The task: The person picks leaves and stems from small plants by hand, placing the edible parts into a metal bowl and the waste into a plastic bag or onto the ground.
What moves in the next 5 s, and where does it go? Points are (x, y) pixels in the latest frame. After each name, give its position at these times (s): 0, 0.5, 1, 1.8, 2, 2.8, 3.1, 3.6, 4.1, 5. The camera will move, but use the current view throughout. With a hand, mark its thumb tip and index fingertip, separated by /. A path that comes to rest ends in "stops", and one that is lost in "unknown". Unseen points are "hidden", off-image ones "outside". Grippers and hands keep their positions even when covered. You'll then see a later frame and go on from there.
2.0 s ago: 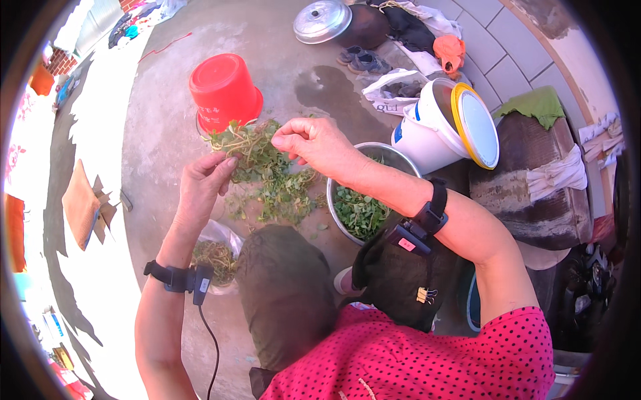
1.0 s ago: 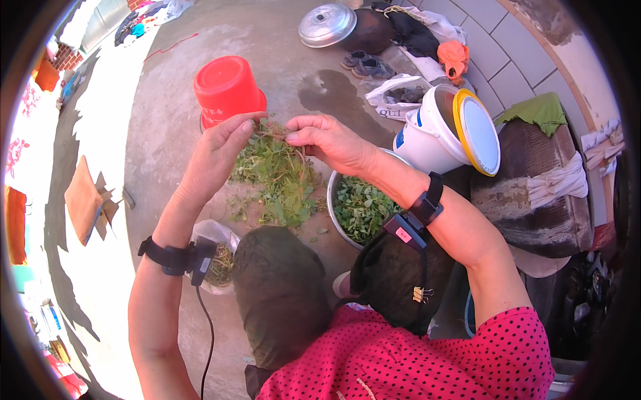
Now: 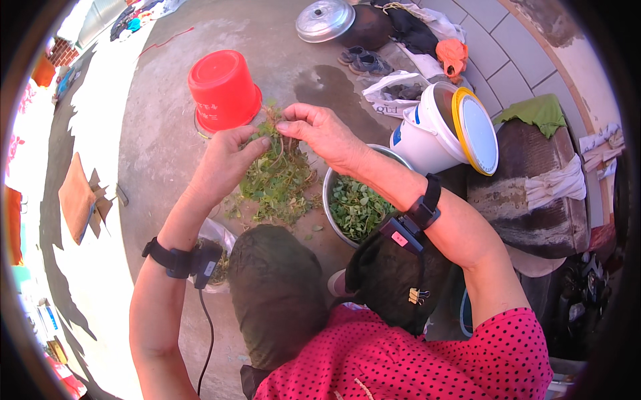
leafy green plant with branching stems: (277, 150) (280, 150) (281, 149) (285, 147) (286, 137) (290, 140) (289, 135) (296, 135) (297, 120) (301, 123)
left hand: (267, 140)/(269, 144) (265, 141)/(276, 142) (272, 145)/(283, 146) (271, 146)/(277, 150) (235, 135)/(245, 140) (280, 140)/(290, 140) (257, 136)/(268, 137) (280, 146)/(286, 140) (262, 127)/(270, 121) (265, 138)/(265, 133)
right hand: (281, 127)/(275, 130) (280, 127)/(284, 132) (284, 124)/(284, 130) (284, 123)/(286, 127) (288, 109)/(289, 113) (288, 116)/(285, 117) (290, 104)/(288, 107) (297, 106)/(298, 110) (309, 94)/(305, 96) (297, 113)/(299, 110)

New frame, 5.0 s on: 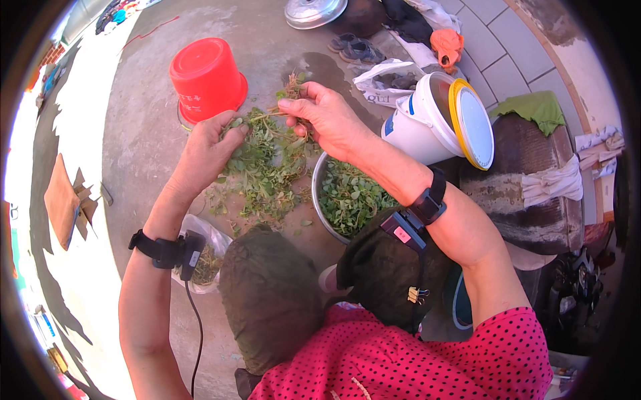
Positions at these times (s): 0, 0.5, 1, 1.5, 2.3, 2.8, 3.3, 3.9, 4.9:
leafy green plant with branching stems: (287, 115) (292, 118) (297, 111) (331, 94) (339, 92) (305, 107) (269, 126) (213, 174) (192, 253)
translucent white plastic bag of stems: (203, 257) (203, 257) (203, 257) (203, 257) (203, 257) (203, 257) (195, 257) (185, 251) (182, 248)
left hand: (247, 134)/(247, 128) (244, 147)/(244, 146) (273, 134)/(280, 126) (262, 125)/(266, 128) (323, 122)/(335, 121) (287, 144)/(300, 153) (212, 228)/(212, 221) (174, 215)/(180, 222) (151, 258)/(157, 251)
right hand: (282, 105)/(285, 101) (279, 123)/(289, 114) (287, 101)/(295, 97) (327, 72)/(334, 69) (338, 77)/(335, 74) (307, 90)/(305, 91) (272, 117)/(272, 115) (216, 172)/(216, 168) (208, 248)/(204, 233)

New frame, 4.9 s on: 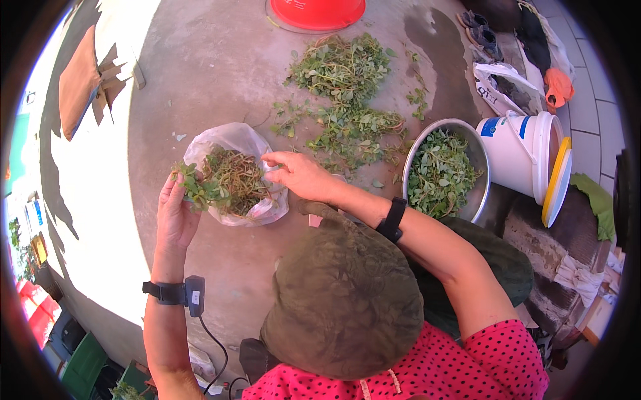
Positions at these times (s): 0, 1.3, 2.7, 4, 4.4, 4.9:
plant with long curved reddish stem: hidden (393, 98) (467, 114) (484, 133) (475, 134) (488, 100)
translucent white plastic bag of stems: (235, 176) (271, 175) (271, 175) hidden hidden hidden
left hand: (182, 175)/(192, 167) (374, 93)/(385, 85) (452, 85)/(447, 102) (486, 111)/(478, 109) (461, 90)/(455, 92) (423, 46)/(416, 60)
right hand: (264, 179)/(261, 156) (444, 129)/(439, 109) (488, 80)/(471, 82) (494, 85)/(476, 87) (500, 89)/(487, 87) (533, 85)/(513, 81)

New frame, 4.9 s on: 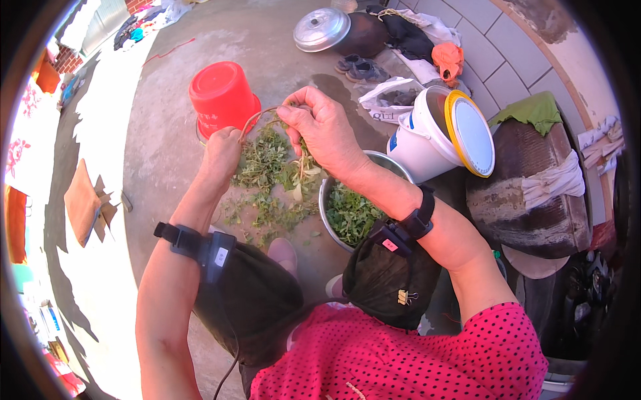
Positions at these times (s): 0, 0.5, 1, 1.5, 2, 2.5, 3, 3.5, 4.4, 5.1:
plant with long curved reddish stem: (292, 135) (293, 133) (295, 142) (293, 131) (292, 138) (297, 132) (303, 126) (290, 130) (297, 125) (312, 114)
left hand: (250, 132)/(253, 141) (289, 141)/(293, 141) (288, 149)/(294, 144) (261, 135)/(270, 133) (292, 148)/(295, 138) (284, 144)/(291, 140) (268, 144)/(276, 145) (282, 148)/(288, 144) (282, 143)/(288, 147) (296, 155)/(296, 154)
right hand: (283, 110)/(283, 116) (296, 106)/(294, 110) (289, 120)/(293, 128) (290, 121)/(298, 124) (291, 126)/(296, 129) (292, 125)/(289, 124) (296, 119)/(296, 118) (292, 127)/(291, 125) (293, 119)/(293, 119) (305, 105)/(306, 110)

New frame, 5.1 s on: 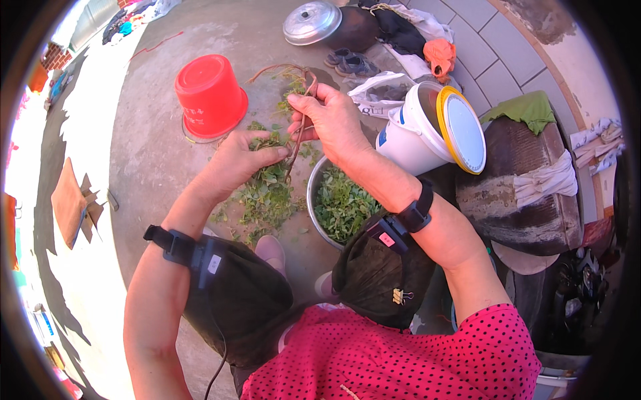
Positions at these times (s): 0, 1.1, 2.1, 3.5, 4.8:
plant with long curved reddish stem: (301, 108) (303, 97) (413, 117) (209, 192) hidden
left hand: (283, 151)/(283, 150) (266, 141)/(270, 139) (368, 166)/(370, 171) (211, 203)/(217, 185) (236, 198)/(245, 194)
right hand: (293, 99)/(295, 104) (299, 87)/(299, 94) (426, 96)/(422, 97) (273, 166)/(270, 172) (269, 170)/(273, 167)

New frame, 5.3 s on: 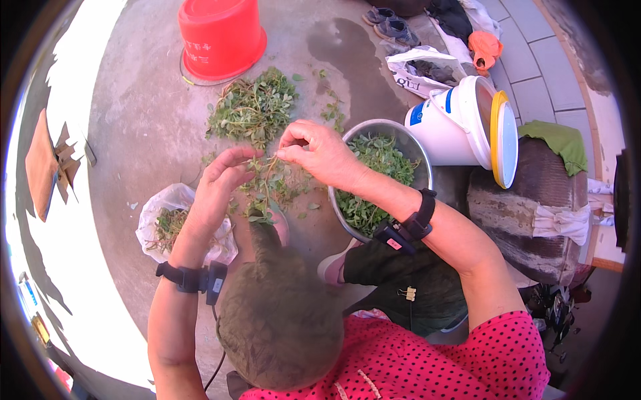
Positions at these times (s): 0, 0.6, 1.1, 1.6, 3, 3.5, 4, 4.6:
small thin leafy sprig: (265, 180) (261, 181) (267, 182) (259, 187) (260, 162) hidden hidden hidden
small handful of green leaves: hidden hidden hidden hidden (263, 197) (195, 223) (217, 190) (321, 172)
left hand: (252, 167)/(258, 151) (254, 162)/(259, 161) (264, 167)/(280, 162) (263, 164)/(271, 166) (263, 169)/(268, 177) (194, 194)/(197, 200) (224, 195)/(227, 194) (294, 178)/(298, 154)
right hand: (282, 154)/(287, 151) (278, 158)/(280, 155) (280, 152)/(280, 153) (284, 156)/(285, 153) (276, 148)/(275, 150) (248, 205)/(248, 200) (273, 195)/(272, 193) (318, 145)/(305, 158)

